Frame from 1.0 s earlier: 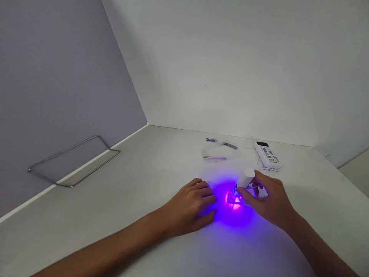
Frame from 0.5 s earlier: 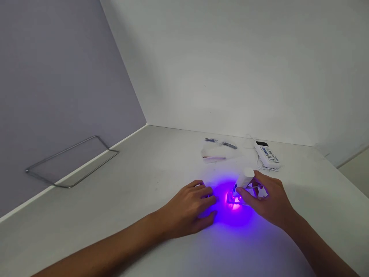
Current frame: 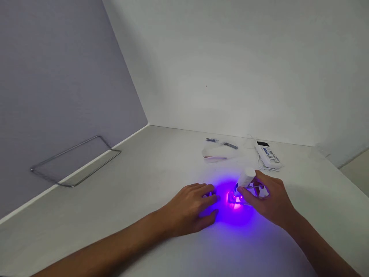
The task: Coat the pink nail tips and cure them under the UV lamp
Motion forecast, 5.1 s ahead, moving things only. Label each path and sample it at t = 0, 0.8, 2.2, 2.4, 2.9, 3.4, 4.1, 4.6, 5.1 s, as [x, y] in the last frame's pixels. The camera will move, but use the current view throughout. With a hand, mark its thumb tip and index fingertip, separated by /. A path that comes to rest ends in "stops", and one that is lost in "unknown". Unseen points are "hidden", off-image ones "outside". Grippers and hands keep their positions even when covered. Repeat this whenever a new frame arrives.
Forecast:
left hand: [215, 209]/[216, 206] [216, 209]/[215, 210] [215, 209]/[209, 212] [216, 208]/[211, 211] [215, 209]/[216, 207] [216, 209]/[215, 209] [217, 209]/[215, 209] [217, 211]/[212, 211] [211, 211]/[226, 196]

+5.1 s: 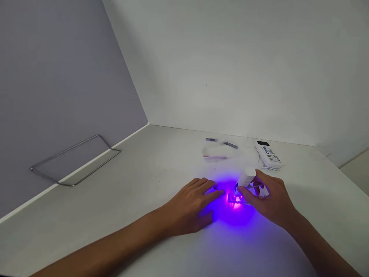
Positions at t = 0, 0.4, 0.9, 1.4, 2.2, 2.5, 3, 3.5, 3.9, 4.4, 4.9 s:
left hand: [211, 211]/[226, 195] [214, 211]/[215, 209] [213, 211]/[224, 193] [213, 209]/[224, 194] [215, 210]/[224, 192] [214, 212]/[223, 196] [215, 211]/[212, 209] [212, 211]/[216, 205] [214, 215]/[214, 210] [215, 216]/[214, 206] [214, 215]/[220, 198]

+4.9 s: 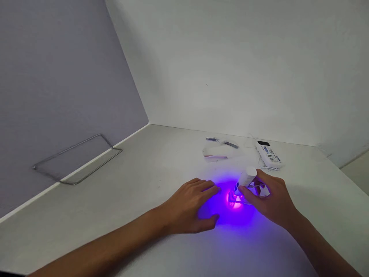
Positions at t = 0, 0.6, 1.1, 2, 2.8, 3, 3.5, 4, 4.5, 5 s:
left hand: [214, 214]/[220, 197] [214, 214]/[222, 196] [216, 215]/[220, 200] [219, 225]/[237, 187] [217, 211]/[212, 206] [216, 212]/[210, 210] [205, 210]/[213, 204] [210, 208]/[208, 209] [213, 205]/[211, 206] [213, 204]/[217, 197]

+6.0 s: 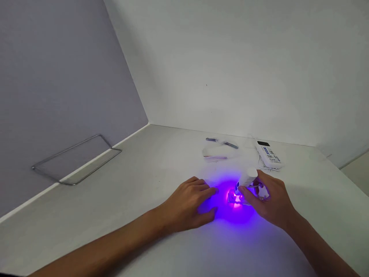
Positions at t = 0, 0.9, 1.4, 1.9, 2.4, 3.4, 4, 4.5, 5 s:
left hand: [214, 206]/[216, 202] [211, 211]/[220, 199] [213, 211]/[212, 207] [214, 211]/[222, 191] [214, 210]/[220, 193] [214, 213]/[222, 193] [214, 214]/[210, 208] [210, 211]/[211, 207] [210, 212]/[212, 207]

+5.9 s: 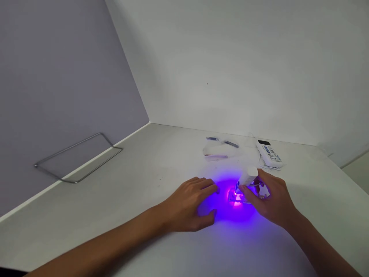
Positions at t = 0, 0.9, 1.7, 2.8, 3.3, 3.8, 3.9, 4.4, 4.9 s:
left hand: [212, 210]/[217, 199] [212, 211]/[216, 202] [214, 209]/[214, 205] [214, 211]/[218, 200] [214, 211]/[223, 192] [214, 210]/[221, 197] [215, 210]/[216, 203] [212, 213]/[214, 205] [210, 213]/[210, 210]

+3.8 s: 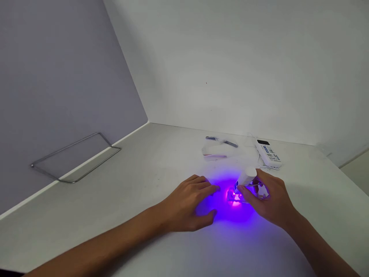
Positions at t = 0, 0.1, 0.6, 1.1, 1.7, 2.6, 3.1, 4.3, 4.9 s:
left hand: [213, 209]/[220, 197] [214, 209]/[215, 203] [211, 212]/[213, 205] [209, 213]/[209, 210] [212, 211]/[210, 208] [212, 211]/[216, 202] [213, 211]/[218, 199] [213, 211]/[208, 208] [205, 207]/[211, 204]

